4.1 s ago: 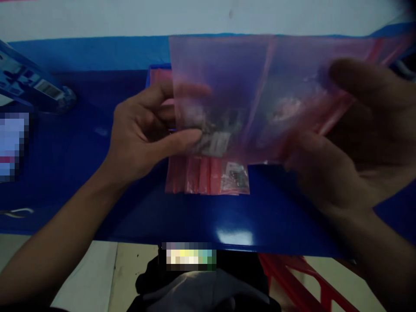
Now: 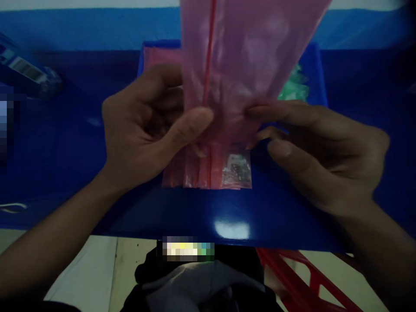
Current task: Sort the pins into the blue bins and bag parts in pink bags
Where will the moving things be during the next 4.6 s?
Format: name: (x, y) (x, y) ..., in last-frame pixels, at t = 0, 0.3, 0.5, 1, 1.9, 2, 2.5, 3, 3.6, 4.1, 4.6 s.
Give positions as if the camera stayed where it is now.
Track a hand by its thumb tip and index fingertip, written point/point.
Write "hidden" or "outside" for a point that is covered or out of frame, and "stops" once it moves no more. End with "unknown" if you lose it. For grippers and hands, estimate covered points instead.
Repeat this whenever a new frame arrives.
pink zip bag with parts: (240, 74) (195, 76) (181, 77) (173, 72) (170, 76) stops
right hand: (263, 148)/(257, 107) (256, 155)/(242, 143) (255, 155)/(239, 154) (247, 160)/(231, 164) (222, 185)/(218, 158) (222, 184)/(220, 156) (220, 190)/(216, 153) (222, 186)/(214, 153) unknown

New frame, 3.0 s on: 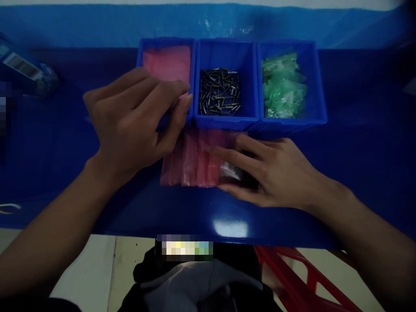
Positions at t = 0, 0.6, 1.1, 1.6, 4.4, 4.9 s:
pink zip bag with parts: (227, 159) (232, 161) (242, 166) (271, 103) hidden (239, 82)
left hand: (182, 109)/(187, 93) (189, 119)/(197, 102) (223, 162)/(249, 115) (217, 148)/(222, 147) unknown

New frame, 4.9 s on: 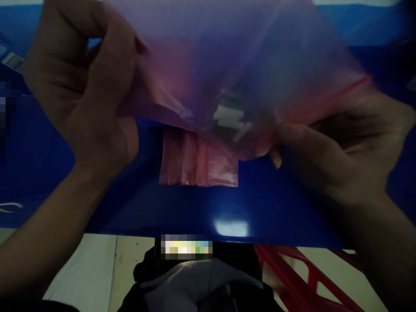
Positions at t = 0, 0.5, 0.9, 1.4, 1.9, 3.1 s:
pink zip bag with parts: (237, 78) (268, 92) (262, 95) (240, 129) (172, 70) (161, 70)
right hand: (271, 130)/(282, 128) (250, 144)/(266, 92) (270, 127)/(264, 127) (292, 124)/(284, 106) (266, 135)/(253, 122) (229, 172)/(208, 155)

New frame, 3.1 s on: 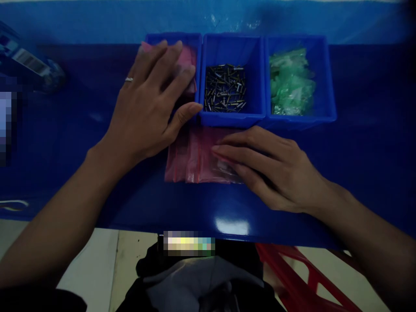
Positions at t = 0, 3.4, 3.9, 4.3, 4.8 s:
pink zip bag with parts: (220, 156) (262, 63) (263, 61) (188, 37) (186, 62)
right hand: (235, 171)/(214, 153) (338, 97)/(317, 104) (301, 128)/(247, 135) (265, 150)/(266, 101) (261, 145)/(252, 142)

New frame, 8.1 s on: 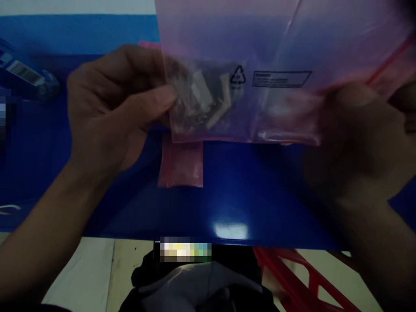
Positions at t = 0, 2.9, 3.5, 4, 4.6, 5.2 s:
pink zip bag with recycling mark: (266, 69) hidden hidden hidden (222, 88) (167, 72)

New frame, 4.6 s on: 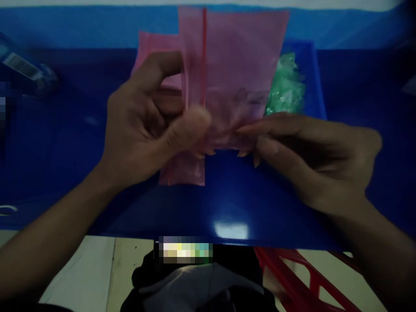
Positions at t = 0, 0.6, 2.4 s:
pink zip bag with recycling mark: (231, 80) (170, 67) (149, 42)
pink zip bag with parts: (183, 166) (183, 166) (246, 137)
left hand: (209, 110)/(198, 70) (185, 109)/(200, 64) unknown
right hand: (256, 148)/(242, 132) (245, 151)/(234, 144) (264, 152)/(255, 151)

